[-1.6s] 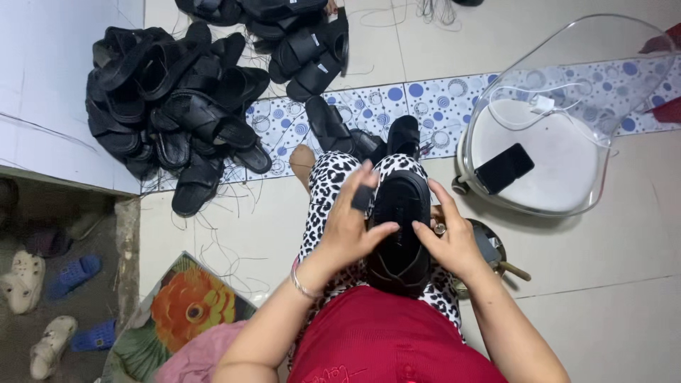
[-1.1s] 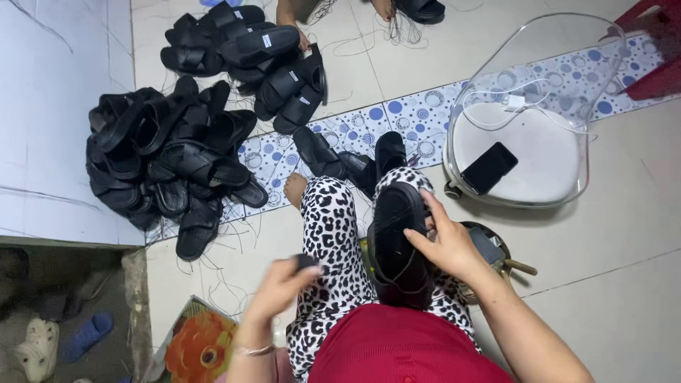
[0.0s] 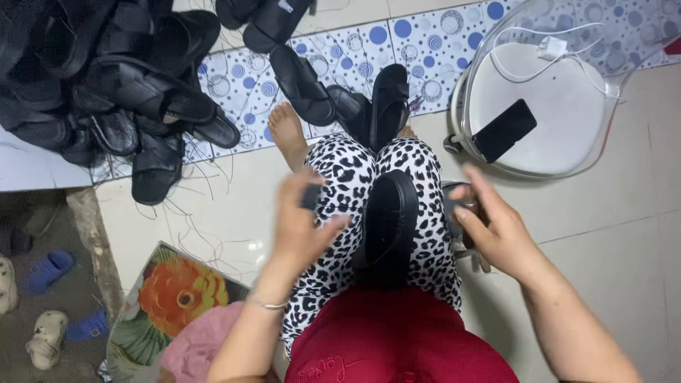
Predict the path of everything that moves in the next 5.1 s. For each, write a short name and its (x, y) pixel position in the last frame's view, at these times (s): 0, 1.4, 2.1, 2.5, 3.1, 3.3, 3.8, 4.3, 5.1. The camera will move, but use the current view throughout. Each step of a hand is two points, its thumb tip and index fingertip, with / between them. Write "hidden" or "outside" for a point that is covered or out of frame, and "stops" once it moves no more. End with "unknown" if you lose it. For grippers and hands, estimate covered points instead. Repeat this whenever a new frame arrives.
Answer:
black sandal: (387, 229) (380, 223) (376, 222) (372, 220) (375, 233) (377, 228) stops
stitching awl: hidden (399, 205) (394, 199) (469, 203) (404, 238) (383, 229) (411, 217) (439, 204) (423, 203)
black thread: hidden hidden hidden (417, 196) hidden hidden hidden hidden (286, 200)
left hand: (345, 220)/(318, 177) (396, 235)/(374, 188) (380, 204)/(365, 216) (370, 194)/(368, 174) (359, 200)/(350, 188) (366, 213)/(370, 195) (350, 223)/(365, 219) (249, 145)/(276, 150) (234, 190)/(234, 188)
right hand: (449, 215)/(456, 171) (405, 211)/(404, 206) (396, 203)/(390, 191) (468, 207)/(439, 182) (406, 236)/(394, 231) (380, 225)/(376, 218) (512, 156)/(516, 140) (445, 166)/(437, 199) (438, 215)/(408, 194)

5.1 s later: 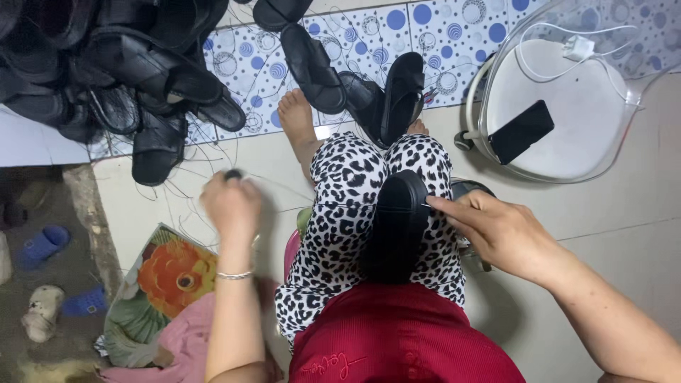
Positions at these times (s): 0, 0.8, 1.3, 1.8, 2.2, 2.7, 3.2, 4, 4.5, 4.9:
stitching awl: (445, 211) (426, 197) (432, 204) (478, 212) (481, 233) (488, 214) (443, 221) (441, 232) (468, 192) (499, 188)
black thread: (298, 194) hidden hidden hidden (438, 219) (439, 206) (404, 212) (357, 179) (355, 178) (347, 193)
left hand: (245, 181)/(245, 179) (421, 227)/(403, 173) (414, 202)/(400, 211) (407, 197)/(394, 200) (387, 190)/(385, 173) (387, 207)/(387, 191) (401, 215)/(408, 197) (302, 169)/(354, 151) (292, 144)/(321, 156) (283, 186)/(292, 190)
right hand: (460, 224)/(430, 200) (429, 207)/(431, 200) (438, 212)/(428, 202) (467, 213)/(459, 215) (459, 236)/(457, 228) (451, 217)/(451, 215) (428, 221)/(416, 218) (436, 232)/(433, 225) (463, 158)/(452, 182) (452, 190)/(450, 169)

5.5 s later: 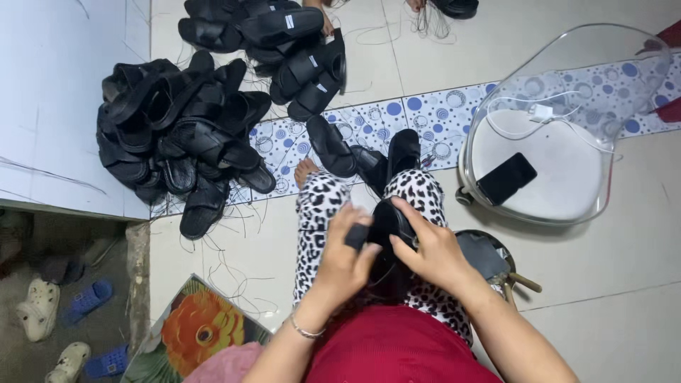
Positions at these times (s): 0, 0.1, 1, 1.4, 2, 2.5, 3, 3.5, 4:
black sandal: (390, 245) (390, 235) (391, 216) (396, 218) (393, 217) (393, 213) (395, 214) (393, 210) (389, 212)
stitching awl: hidden hidden (435, 221) (425, 223) (414, 212) (417, 212) (418, 216) (429, 221) (418, 217)
left hand: (374, 244)/(363, 219) (390, 248)/(385, 230) (396, 232)/(378, 189) (403, 236)/(394, 181) (402, 231)/(392, 177) (391, 224)/(382, 224) (402, 208)/(400, 202) (384, 212)/(382, 203) (392, 219)/(384, 231)
right hand: (395, 241)/(394, 202) (401, 236)/(405, 202) (440, 224)/(431, 197) (435, 230)/(418, 219) (416, 215)/(411, 213) (414, 218)/(415, 206) (421, 220)/(416, 210) (433, 226)/(418, 213) (423, 218)/(412, 216)

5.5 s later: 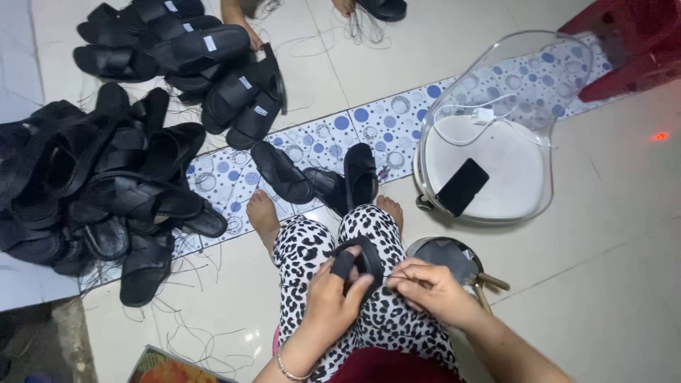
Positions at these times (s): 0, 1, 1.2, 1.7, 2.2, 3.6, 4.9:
stitching awl: (413, 282) (561, 206) (443, 262) (401, 263) (415, 253) (377, 266) (476, 278)
black thread: (385, 277) (485, 215) (433, 228) (308, 259) hidden hidden (410, 273)
left hand: (362, 273)/(355, 250) (334, 313)/(314, 324) (344, 299)/(349, 274) (237, 241)/(264, 243) (279, 277)/(277, 267) (373, 286)/(350, 236) (346, 266)/(344, 246)
right hand: (402, 283)/(391, 280) (553, 184)/(548, 180) (422, 246)/(424, 232) (400, 236)/(397, 265) (399, 266)/(384, 243) (380, 271)/(380, 262) (431, 287)/(437, 293)

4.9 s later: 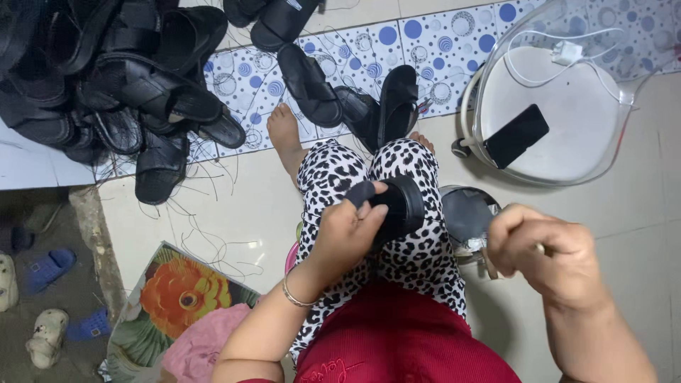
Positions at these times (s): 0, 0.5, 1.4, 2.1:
stitching awl: (541, 249) (461, 218) (427, 238) (478, 218)
black thread: (458, 229) (430, 213) hidden (436, 216)
left hand: (383, 209)/(384, 187) (379, 212)/(379, 195) (393, 239)/(397, 222) (349, 222)/(379, 214)
right hand: (482, 249)/(487, 256) (437, 226)/(439, 223) (410, 240)/(399, 234) (454, 205)/(463, 176)

